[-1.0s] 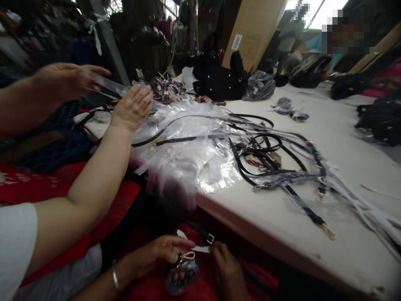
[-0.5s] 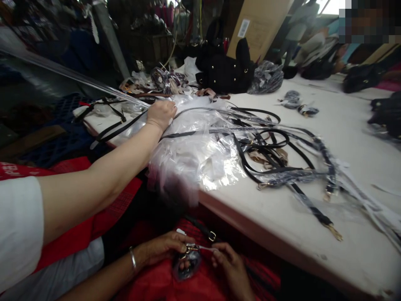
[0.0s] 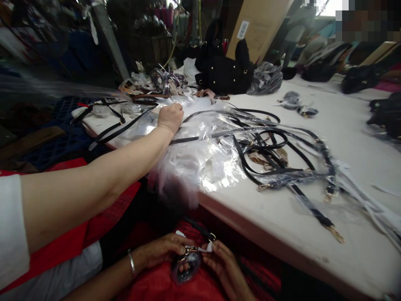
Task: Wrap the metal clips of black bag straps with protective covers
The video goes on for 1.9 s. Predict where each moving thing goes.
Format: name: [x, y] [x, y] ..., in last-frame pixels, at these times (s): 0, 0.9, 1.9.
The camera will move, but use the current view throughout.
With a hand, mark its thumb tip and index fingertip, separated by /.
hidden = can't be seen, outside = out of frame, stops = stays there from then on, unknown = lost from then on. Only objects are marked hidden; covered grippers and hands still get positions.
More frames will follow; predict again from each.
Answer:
right hand: [214, 245]/[211, 245] [212, 237]/[211, 238] [206, 238]/[205, 230]

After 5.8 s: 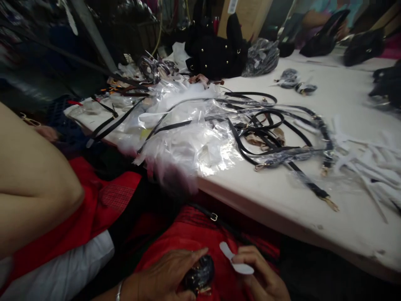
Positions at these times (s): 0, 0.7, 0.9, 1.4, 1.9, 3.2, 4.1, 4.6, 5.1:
coiled black strap in plastic sleeve: [200, 275] [199, 280] [200, 283] [203, 282] [203, 283] [193, 236] [189, 244] [191, 248] [194, 256]
white serrated plastic tie: hidden [225, 249] [226, 243] [224, 235] [207, 232] [184, 227] [191, 256] [193, 262] [195, 260]
left hand: outside/[206, 252] outside/[207, 258] outside/[210, 263] outside/[208, 289] outside/[207, 284] [188, 246]/[194, 234] [184, 262]/[192, 240] [185, 268]/[195, 246] [188, 283]/[198, 265]

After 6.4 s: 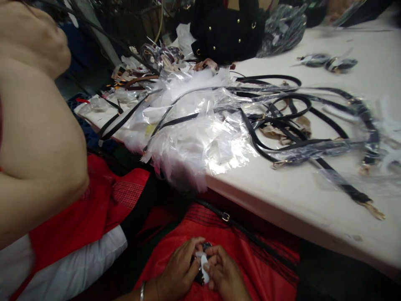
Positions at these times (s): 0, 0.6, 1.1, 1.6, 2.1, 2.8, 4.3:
left hand: [197, 259]/[203, 242] [197, 251]/[202, 258] [198, 255]/[202, 264] [200, 254]/[200, 260] [200, 258]/[199, 263] [201, 256]/[199, 264] [214, 264]/[208, 267]
right hand: [206, 262]/[205, 257] [205, 260]/[204, 261] [204, 258]/[205, 261] [206, 259]/[202, 256] [206, 257]/[203, 255] [208, 267]/[202, 270] [210, 251]/[210, 259]

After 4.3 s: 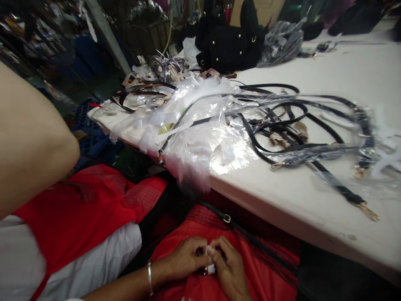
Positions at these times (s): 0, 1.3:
coiled black strap in plastic sleeve: [204, 260] [210, 267]
white serrated plastic tie: [210, 258] [214, 265]
left hand: [214, 260]/[208, 263] [217, 269]/[211, 266]

